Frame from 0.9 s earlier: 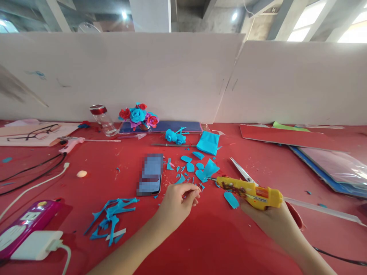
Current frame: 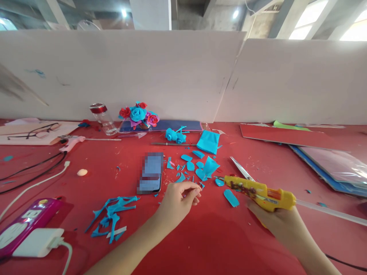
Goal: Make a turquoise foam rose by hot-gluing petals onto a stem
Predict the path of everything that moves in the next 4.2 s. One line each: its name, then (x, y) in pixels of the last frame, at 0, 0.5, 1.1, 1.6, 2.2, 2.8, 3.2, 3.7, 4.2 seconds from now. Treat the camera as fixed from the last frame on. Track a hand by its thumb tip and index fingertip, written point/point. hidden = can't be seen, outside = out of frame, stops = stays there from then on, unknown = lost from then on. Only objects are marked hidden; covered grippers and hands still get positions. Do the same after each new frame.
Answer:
yellow hot glue gun: (264, 193) (257, 191) (261, 192) (285, 211) (299, 218) (267, 200) (267, 200) (264, 201) (261, 203)
left hand: (199, 188)/(202, 194) (200, 189)/(202, 196) (200, 188)/(203, 194) (200, 186)/(205, 191) (197, 185)/(202, 185) (200, 188)/(204, 189) stops
right hand: (246, 198)/(251, 203) (240, 195)/(245, 202) (244, 196)/(249, 201) (256, 208)/(257, 202) (264, 211)/(264, 204) (246, 198)/(251, 205) (245, 197)/(251, 205) unknown

